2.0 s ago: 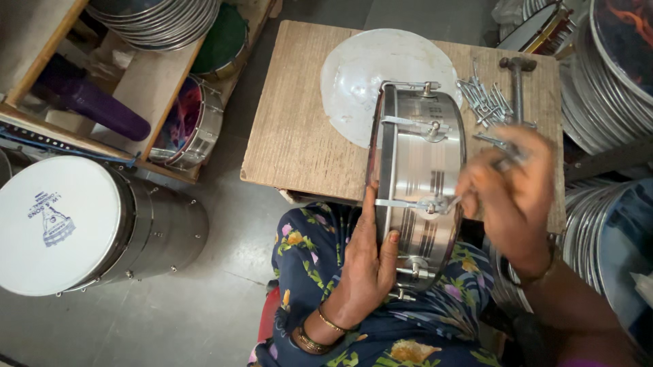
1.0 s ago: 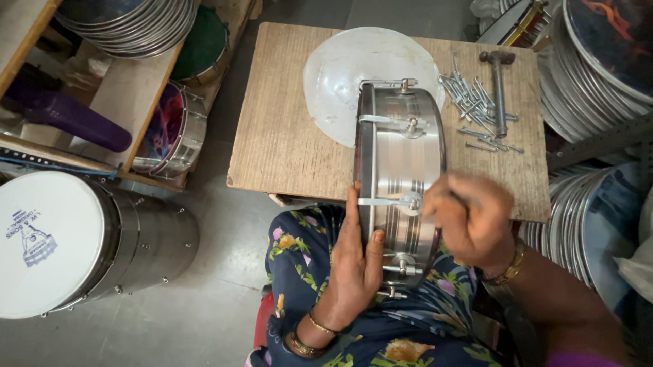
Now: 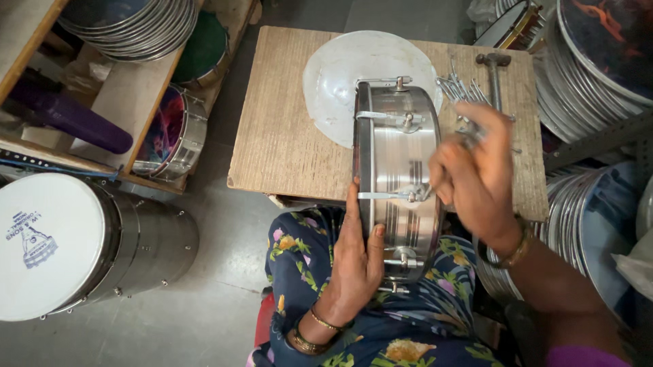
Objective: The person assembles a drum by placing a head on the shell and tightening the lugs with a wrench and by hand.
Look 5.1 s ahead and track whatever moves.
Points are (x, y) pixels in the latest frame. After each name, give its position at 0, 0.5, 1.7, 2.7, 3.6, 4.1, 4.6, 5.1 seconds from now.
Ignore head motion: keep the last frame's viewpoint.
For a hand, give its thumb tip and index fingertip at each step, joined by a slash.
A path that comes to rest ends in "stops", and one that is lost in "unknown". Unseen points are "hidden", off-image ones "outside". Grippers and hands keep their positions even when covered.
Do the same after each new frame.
steel drum with lugs: (399, 185) (399, 184) (401, 184) (404, 178) (402, 192) (401, 191) (402, 199) (405, 192)
small steel wrench: (449, 166) (445, 170) (458, 214) (454, 203) (466, 189) (450, 185) (444, 171) (463, 210)
left hand: (377, 226)/(349, 184) (378, 230)/(354, 188) (383, 231)/(357, 188) (383, 225)/(357, 182) (385, 226)/(361, 185) (386, 228)/(361, 186) (385, 232)/(360, 189) (391, 238)/(369, 196)
right hand: (453, 147)/(459, 112) (443, 156)/(446, 120) (454, 213)/(470, 206) (450, 204)/(462, 196) (457, 179)/(472, 154) (448, 173)/(454, 149) (440, 151)/(442, 120) (464, 208)/(482, 190)

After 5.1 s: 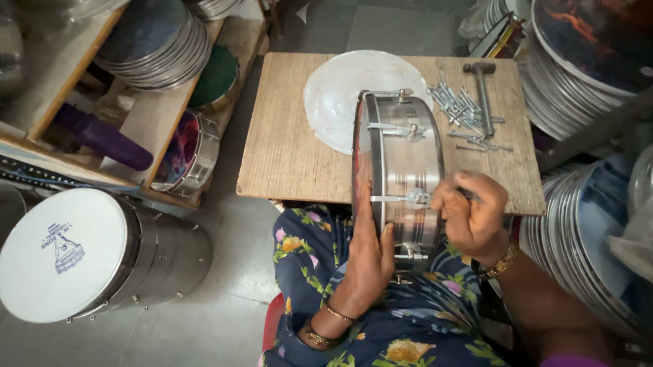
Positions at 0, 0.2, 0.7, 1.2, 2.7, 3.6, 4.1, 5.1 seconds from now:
steel drum with lugs: (399, 183) (400, 176) (398, 170) (398, 169) (360, 208) (401, 185) (421, 171) (408, 158)
small steel wrench: (451, 196) (453, 200) (447, 179) (434, 146) hidden hidden hidden (454, 196)
left hand: (389, 227)/(366, 188) (389, 221)/(366, 183) (384, 221)/(362, 180) (377, 211)/(354, 172) (324, 206)/(303, 170) (363, 224)/(331, 188) (394, 206)/(370, 171) (391, 203)/(368, 164)
right hand: (452, 194)/(465, 175) (458, 203)/(472, 181) (445, 181)/(460, 156) (430, 137)/(431, 105) (418, 180)/(422, 164) (429, 139)/(439, 126) (458, 124)/(469, 112) (459, 200)/(505, 204)

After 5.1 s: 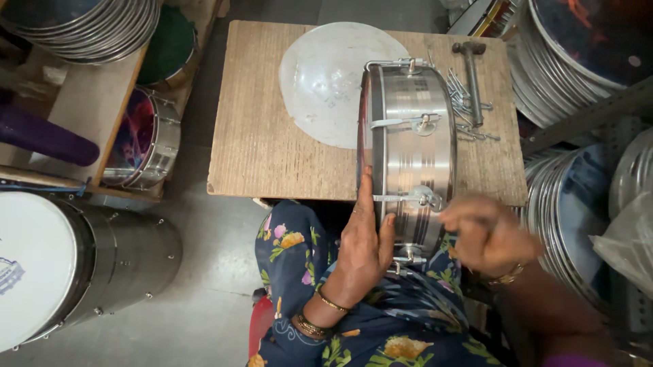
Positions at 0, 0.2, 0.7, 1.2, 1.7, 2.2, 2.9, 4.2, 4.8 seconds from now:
small steel wrench: (467, 217) (458, 162) (465, 204) (463, 232) (482, 207) (467, 173) (470, 160) (461, 155) (451, 163)
right hand: (469, 217)/(534, 235) (465, 143)/(475, 103) (460, 188)/(467, 171) (460, 228)/(439, 223) (472, 204)/(499, 187) (467, 170)/(499, 116) (469, 152)/(497, 98) (463, 146)/(476, 107) (450, 152)/(458, 119)

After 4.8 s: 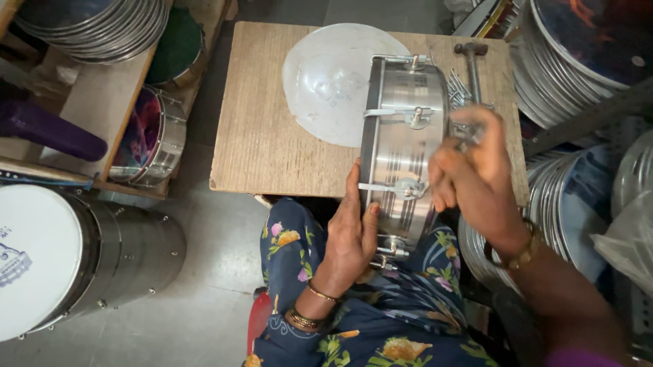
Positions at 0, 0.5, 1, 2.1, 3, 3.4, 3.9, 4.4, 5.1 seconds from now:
small steel wrench: (447, 161) (451, 201) (450, 216) (449, 146) (442, 196) (442, 198) (439, 198) (497, 215) (464, 190)
right hand: (446, 150)/(454, 118) (439, 201)/(449, 186) (444, 215)/(464, 201) (455, 121)/(451, 99) (425, 195)/(424, 180) (423, 192)/(424, 182) (420, 191)/(421, 176) (501, 215)/(533, 203) (462, 182)/(473, 171)

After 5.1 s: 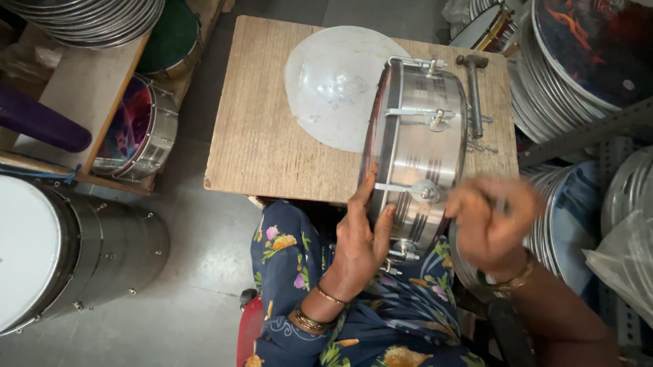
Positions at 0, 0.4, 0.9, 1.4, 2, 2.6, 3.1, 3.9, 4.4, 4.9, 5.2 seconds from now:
small steel wrench: (474, 201) (485, 168) (466, 187) (476, 216) (501, 191) (462, 154) (471, 198) (454, 149) (465, 205) (461, 159) (456, 160)
left hand: (389, 206)/(369, 175) (387, 202)/(364, 169) (389, 203)/(368, 171) (387, 205)/(366, 172) (387, 200)/(364, 166) (386, 197)/(364, 163) (386, 193)/(363, 156) (386, 200)/(362, 163) (386, 201)/(363, 165) stops
right hand: (472, 192)/(486, 182) (483, 163)/(495, 132) (465, 179)/(477, 160) (469, 207)/(499, 205) (507, 173)/(527, 162) (458, 133)/(465, 109) (467, 189)/(481, 181) (469, 129)/(476, 102) (458, 202)/(478, 193) (458, 134)/(462, 115) (455, 137)/(459, 119)

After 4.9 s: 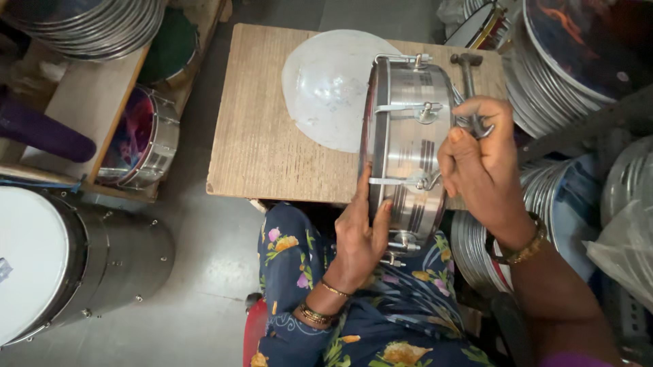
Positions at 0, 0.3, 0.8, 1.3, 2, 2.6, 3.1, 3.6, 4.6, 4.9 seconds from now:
steel drum with lugs: (407, 157) (410, 169) (412, 181) stops
small steel wrench: (459, 155) (454, 155) (458, 226) (502, 216) (455, 153) (473, 167) (480, 218) (504, 170) (480, 205) (457, 154)
left hand: (388, 200)/(362, 165) (387, 202)/(363, 167) (391, 203)/(363, 158) (387, 219)/(364, 178) (393, 228)/(369, 184) stops
right hand: (455, 130)/(458, 112) (452, 134)/(456, 115) (446, 225)/(454, 202) (531, 216)/(562, 207) (466, 119)/(461, 99) (479, 141)/(482, 118) (470, 214)/(495, 202) (506, 154)/(521, 131) (475, 196)/(485, 181) (456, 127)/(447, 104)

